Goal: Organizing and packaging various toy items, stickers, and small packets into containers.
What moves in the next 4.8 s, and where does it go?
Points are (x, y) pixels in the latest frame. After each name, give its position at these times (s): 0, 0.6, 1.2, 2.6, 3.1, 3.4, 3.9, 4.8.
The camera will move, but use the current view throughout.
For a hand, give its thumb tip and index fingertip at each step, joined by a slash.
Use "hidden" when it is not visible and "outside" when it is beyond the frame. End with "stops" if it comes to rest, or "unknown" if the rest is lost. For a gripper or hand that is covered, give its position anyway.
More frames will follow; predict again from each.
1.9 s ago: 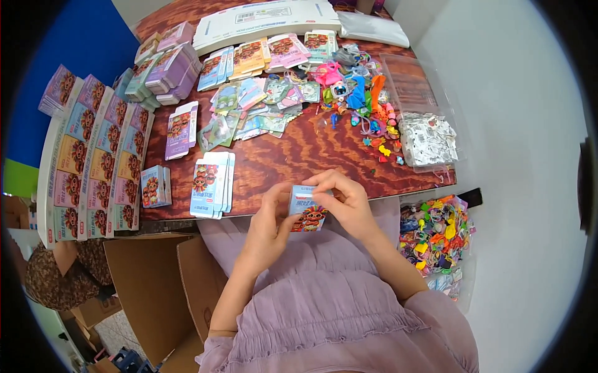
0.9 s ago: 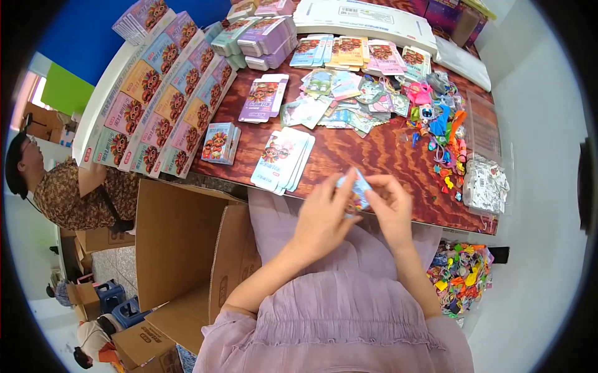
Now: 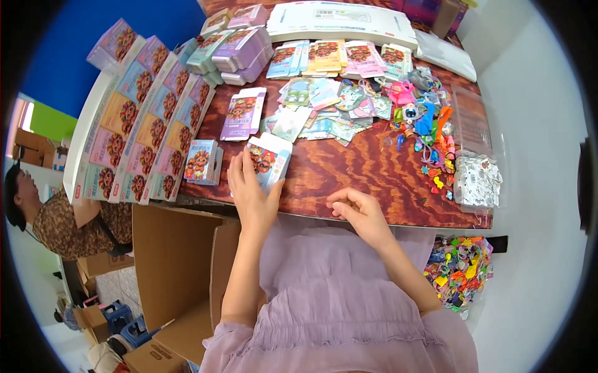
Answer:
light blue cartoon box: (264, 161) (313, 208) (331, 215) (340, 230) (340, 232) (336, 232) (295, 182) (304, 187)
left hand: (278, 180)/(245, 149) (324, 232)/(336, 203) (327, 212)/(342, 207) (330, 230)/(331, 191) (329, 230)/(336, 195) (327, 229)/(336, 197) (315, 203)/(288, 164) (317, 214)/(291, 174)
right hand: (334, 204)/(329, 199) (341, 197)/(342, 183) (347, 197)/(336, 190) (357, 217)/(351, 207) (357, 210)/(355, 208) (355, 222)/(349, 215) (323, 139)/(324, 127) (332, 125)/(326, 105)

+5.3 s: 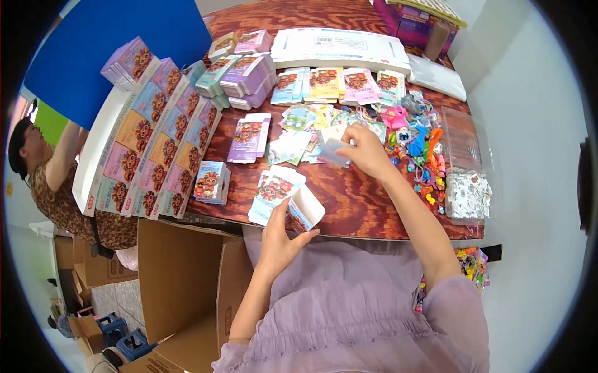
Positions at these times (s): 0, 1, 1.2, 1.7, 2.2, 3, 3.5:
light blue cartoon box: (304, 210) (333, 213) (334, 209) (334, 209) (350, 203) (361, 203) (368, 206)
pale blue sticker packet: (335, 152) (343, 216) (338, 206) hidden hidden hidden hidden
left hand: (315, 233)/(289, 198) (325, 225)/(321, 192) (327, 228)/(324, 192) (334, 229)/(322, 194) (344, 223)/(336, 189) (357, 221)/(351, 188) (363, 225)/(357, 190)
right hand: (340, 154)/(345, 141) (354, 222)/(360, 218) (343, 215)/(346, 207) (386, 160)/(392, 154) (400, 178)/(402, 178) (422, 167)/(424, 167) (435, 175)/(433, 172)

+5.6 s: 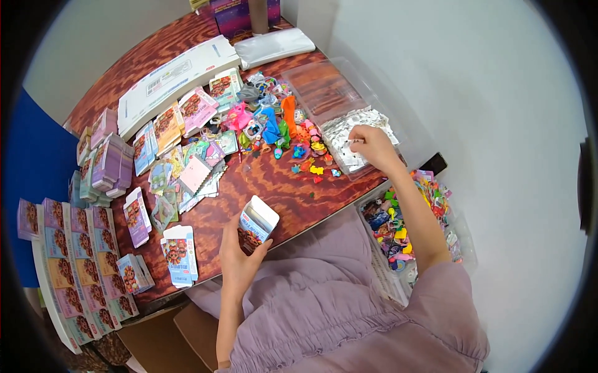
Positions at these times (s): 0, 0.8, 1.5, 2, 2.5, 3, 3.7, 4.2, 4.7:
light blue cartoon box: (256, 225) (251, 226) (250, 227) (262, 229) (219, 258) (226, 260) (248, 265) (238, 277) (244, 275)
small silver packet: hidden hidden (371, 139) (291, 200) (229, 236) hidden hidden hidden hidden
left hand: (266, 243)/(239, 215) (263, 244)/(236, 216) (264, 245)/(236, 218) (274, 246)/(246, 218) (251, 257)/(216, 242) (245, 262)/(205, 240) (254, 259)/(232, 241) (248, 270)/(220, 249) (255, 273)/(228, 247)
right hand: (353, 148)/(349, 136) (364, 139)/(369, 137) (367, 148)/(367, 142) (291, 201)/(289, 187) (237, 239)/(232, 233) (245, 219)/(243, 217) (254, 221)/(253, 218) (252, 241)/(244, 242) (256, 246)/(250, 245)

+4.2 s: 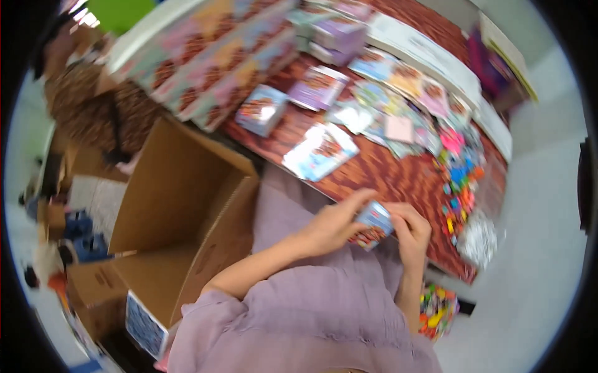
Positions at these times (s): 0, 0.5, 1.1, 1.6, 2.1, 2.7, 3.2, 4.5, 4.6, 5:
light blue cartoon box: (371, 225) (376, 230) (375, 223) (315, 143) (271, 99) stops
light blue cartoon box: (322, 152) (322, 152) (322, 152) (322, 152) (322, 152) (336, 148) (353, 201) (373, 225) (374, 224) (367, 234)
left hand: (364, 226)/(373, 192) (364, 233)/(377, 199) (373, 232)/(382, 200) (314, 161)/(297, 119) (280, 118)/(258, 81) (336, 172)/(328, 124) (358, 219)/(373, 205) (358, 224)/(371, 201) (359, 224)/(369, 196) (358, 230)/(367, 196)
right hand: (393, 216)/(388, 210) (392, 222)/(390, 217) (391, 222)/(388, 212) (376, 205)/(369, 201) (374, 206)/(368, 202) (371, 203)/(368, 195) (376, 209)/(381, 193) (388, 219)/(391, 210) (396, 214)/(396, 208) (382, 215)/(385, 213)

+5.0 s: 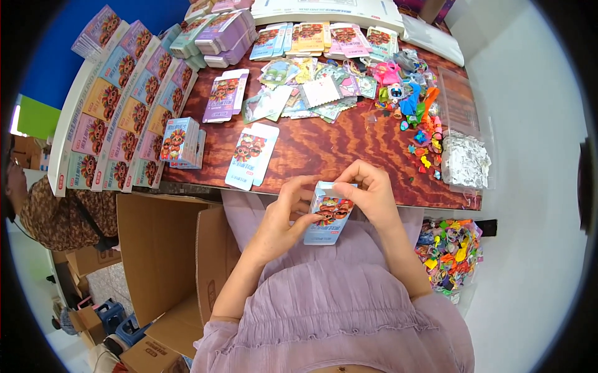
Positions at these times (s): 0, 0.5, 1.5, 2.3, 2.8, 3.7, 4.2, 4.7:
light blue cartoon box: (329, 214) (325, 216) (287, 165) (313, 167) (313, 166) (310, 169) (318, 178) (317, 183)
pink sticker packet: (320, 90) (320, 90) (324, 96) (325, 152) hidden hidden hidden hidden
black toy with yellow cord: hidden hidden (350, 65) (350, 65) (361, 64) (403, 98) (340, 160) (337, 160)
left hand: (317, 216)/(309, 178) (313, 211)/(319, 180) (295, 183)/(270, 148) (312, 188)/(300, 148) (314, 185)/(300, 146) (312, 190)/(297, 152) (317, 200)/(305, 165) (317, 207)/(306, 169)
right hand: (335, 189)/(337, 185) (341, 197)/(333, 187) (333, 95)/(342, 83) (326, 152)/(333, 126) (356, 77)/(358, 75) (407, 104)/(406, 97) (348, 161)/(346, 158) (347, 162)/(343, 159)

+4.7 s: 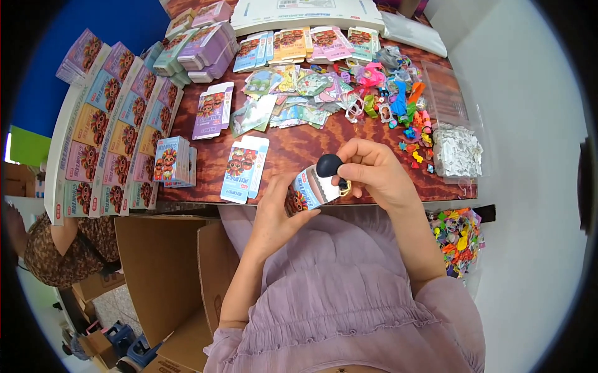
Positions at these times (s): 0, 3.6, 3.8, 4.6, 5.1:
light blue cartoon box: (311, 189) (362, 171) (385, 184) (368, 167) (362, 162)
black toy with yellow cord: (329, 167) (378, 180) (401, 190) (384, 176) (377, 171)
left hand: (314, 213)/(299, 177) (360, 201)/(360, 150) (373, 208)/(378, 159) (363, 191)/(363, 145) (358, 186)/(356, 141)
right hand: (338, 167)/(335, 164) (505, 361)/(504, 352) unknown

